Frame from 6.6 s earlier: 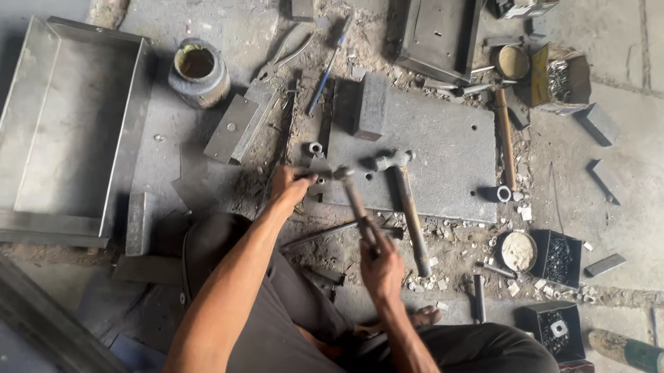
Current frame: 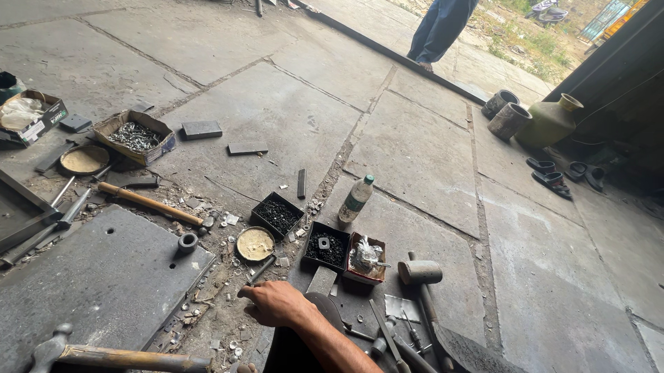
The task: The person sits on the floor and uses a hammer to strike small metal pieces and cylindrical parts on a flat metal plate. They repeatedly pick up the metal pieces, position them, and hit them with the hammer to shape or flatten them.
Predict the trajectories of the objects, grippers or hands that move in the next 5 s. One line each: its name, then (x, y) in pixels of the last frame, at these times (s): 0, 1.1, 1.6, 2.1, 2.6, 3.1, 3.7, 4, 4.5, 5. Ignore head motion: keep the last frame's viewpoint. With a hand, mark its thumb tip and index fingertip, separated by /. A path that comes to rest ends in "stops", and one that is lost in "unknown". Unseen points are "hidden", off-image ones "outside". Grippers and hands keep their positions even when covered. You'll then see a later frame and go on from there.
right hand: (247, 311)/(246, 296) (334, 247)/(344, 243) (347, 233)/(350, 234) (329, 219)/(328, 221) outside outside outside outside outside outside

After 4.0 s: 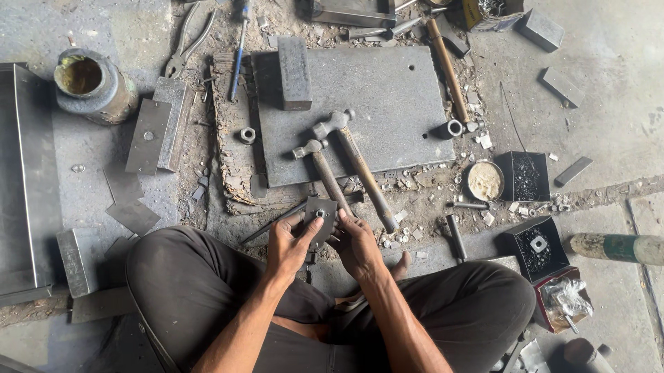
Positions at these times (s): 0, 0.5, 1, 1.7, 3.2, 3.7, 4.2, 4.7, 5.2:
small ball-peen hammer with dark wooden handle: (329, 181) (329, 181) (329, 181) (329, 181) (304, 171) (303, 172) (305, 168) (307, 168) (314, 162)
small flat metal plate with cylindrical bush: (320, 218) (319, 218) (318, 218) (295, 199) (267, 149) (266, 151) (260, 147) (266, 147) (261, 145)
left hand: (322, 220)/(325, 217) (320, 221)/(323, 217) (320, 221)/(321, 222) (299, 197)/(302, 200) (269, 155)/(263, 158) (269, 156)/(255, 159) (257, 155)/(254, 154) stops
right hand: (342, 213)/(332, 214) (335, 217)/(329, 216) (335, 216)/(326, 217) (337, 209)/(329, 204) (323, 205)/(323, 182) (321, 207)/(320, 179) (320, 207)/(319, 180) (326, 208)/(325, 181) (327, 212)/(328, 184)

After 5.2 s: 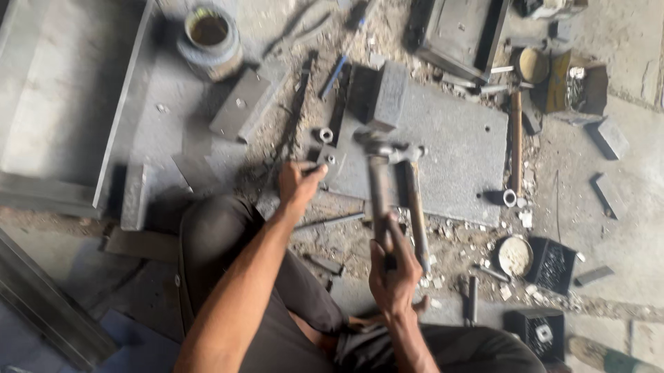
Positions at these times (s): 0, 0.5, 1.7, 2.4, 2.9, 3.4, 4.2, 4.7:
small ball-peen hammer with dark wooden handle: (381, 197) (401, 212) (375, 215) (446, 248) (355, 206) (374, 205) (393, 209) (351, 202)
left hand: (325, 168)/(320, 166) (323, 170)/(317, 168) (324, 176)/(318, 180) (323, 177)/(315, 180) (325, 179)/(320, 179) stops
right hand: (379, 247)/(391, 222) (379, 253)/(390, 230) (364, 246)/(370, 231) (395, 256)/(401, 234) (363, 251)/(366, 225) (365, 254)/(379, 228) (367, 245)/(384, 223) (354, 245)/(363, 217)

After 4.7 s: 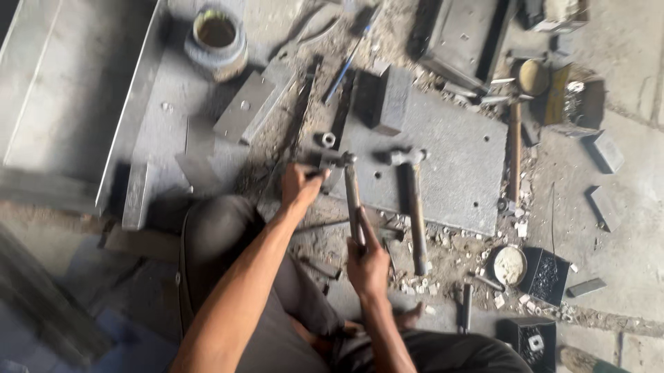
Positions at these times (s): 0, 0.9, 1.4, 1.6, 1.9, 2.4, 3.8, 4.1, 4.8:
small ball-peen hammer with dark wooden handle: (354, 201) (356, 208) (412, 249) (426, 247) (418, 219) (392, 234) (378, 235) (381, 239) (358, 224)
small flat metal plate with cylindrical bush: (330, 169) (329, 173) (334, 191) (329, 191) (328, 194) (322, 202) stops
left hand: (329, 171)/(322, 172) (329, 175)/(321, 170) (326, 189)/(316, 185) (320, 186)/(316, 184) (318, 193)/(314, 189) (311, 196)/(307, 193) (312, 191)/(300, 186) stops
right hand: (356, 244)/(366, 216) (357, 246)/(368, 216) (404, 284)/(410, 267) (416, 280)/(421, 265) (426, 243)/(426, 240) (396, 259)/(404, 248) (381, 253)/(389, 238) (377, 254)/(384, 244) (368, 252)/(375, 239)

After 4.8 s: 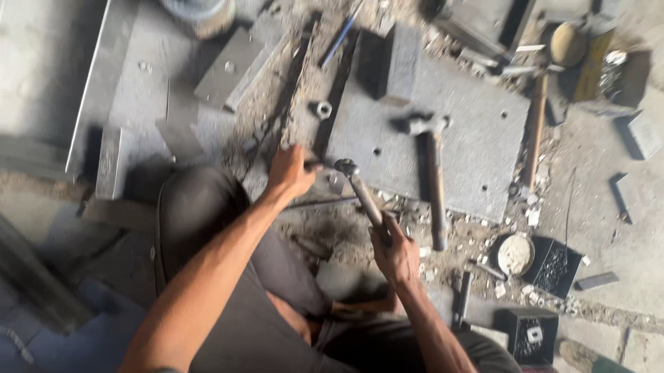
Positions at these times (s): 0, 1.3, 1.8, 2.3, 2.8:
small ball-peen hammer with dark wooden handle: (367, 204) (390, 228) (372, 214) (363, 203) (370, 211)

